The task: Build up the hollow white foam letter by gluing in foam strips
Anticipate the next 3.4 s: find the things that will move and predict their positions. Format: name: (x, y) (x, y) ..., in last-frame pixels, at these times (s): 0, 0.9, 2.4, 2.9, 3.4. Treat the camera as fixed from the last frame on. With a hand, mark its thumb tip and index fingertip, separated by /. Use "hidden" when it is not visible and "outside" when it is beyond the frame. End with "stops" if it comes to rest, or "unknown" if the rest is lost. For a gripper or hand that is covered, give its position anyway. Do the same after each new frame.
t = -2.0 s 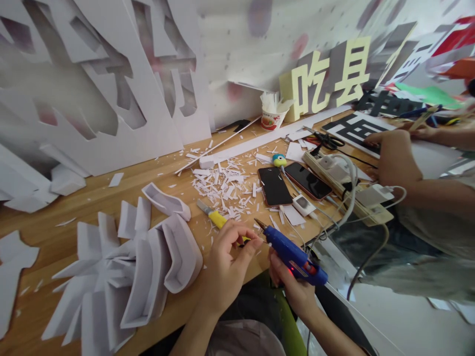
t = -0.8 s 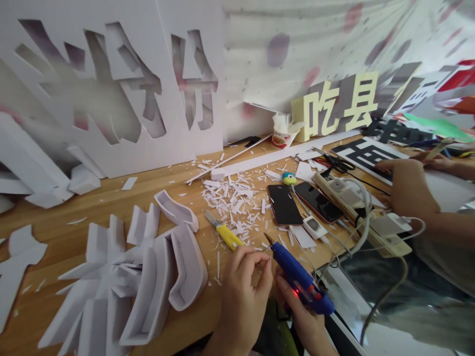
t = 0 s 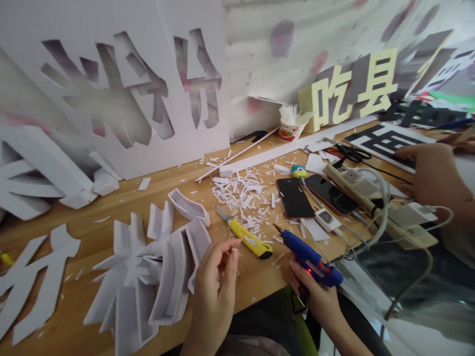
blue hot glue gun: (307, 256) (310, 262) (313, 251) (287, 251) (252, 250)
left hand: (237, 251)/(239, 244) (281, 256)/(291, 263) unknown
right hand: (290, 261)/(288, 265) (290, 265)/(297, 276) (296, 250)/(300, 275) unknown

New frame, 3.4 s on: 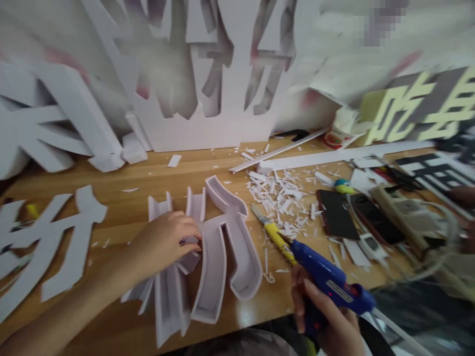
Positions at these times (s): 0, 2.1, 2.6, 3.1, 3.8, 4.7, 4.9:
blue hot glue gun: (327, 276) hidden hidden outside (321, 348) (313, 354) (305, 353)
short white foam strip: (190, 243) (195, 263) (193, 232) (215, 264) (218, 275) (215, 274) (212, 274)
left hand: (199, 241)/(200, 243) (177, 282)/(180, 293) (181, 220)/(178, 234) (200, 281)/(196, 284) (203, 293)/(200, 302) (202, 293)/(198, 300) (199, 297)/(195, 303)

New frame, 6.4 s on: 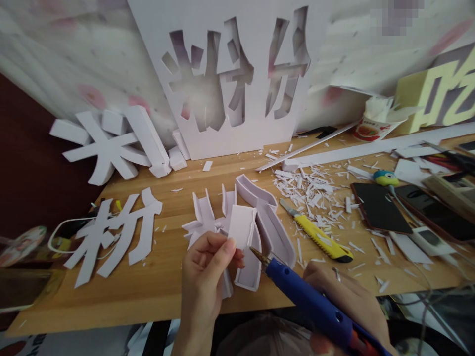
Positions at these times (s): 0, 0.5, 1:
blue hot glue gun: (318, 301) (325, 296) (335, 287)
short white foam strip: (241, 227) (246, 231) (249, 235)
left hand: (238, 238)/(232, 251) (244, 240)/(237, 254) (247, 243)/(240, 258)

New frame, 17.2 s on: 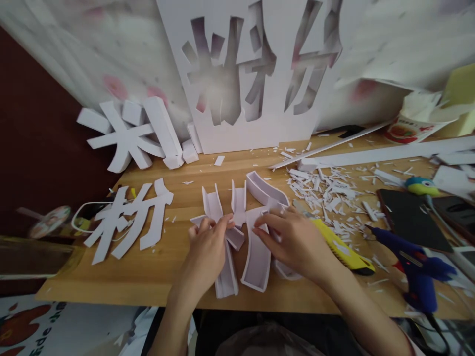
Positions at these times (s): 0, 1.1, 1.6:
short white foam strip: (235, 236) (227, 220) (227, 218)
right hand: (257, 230)/(258, 233) (228, 212)/(236, 226) (231, 205)/(233, 228)

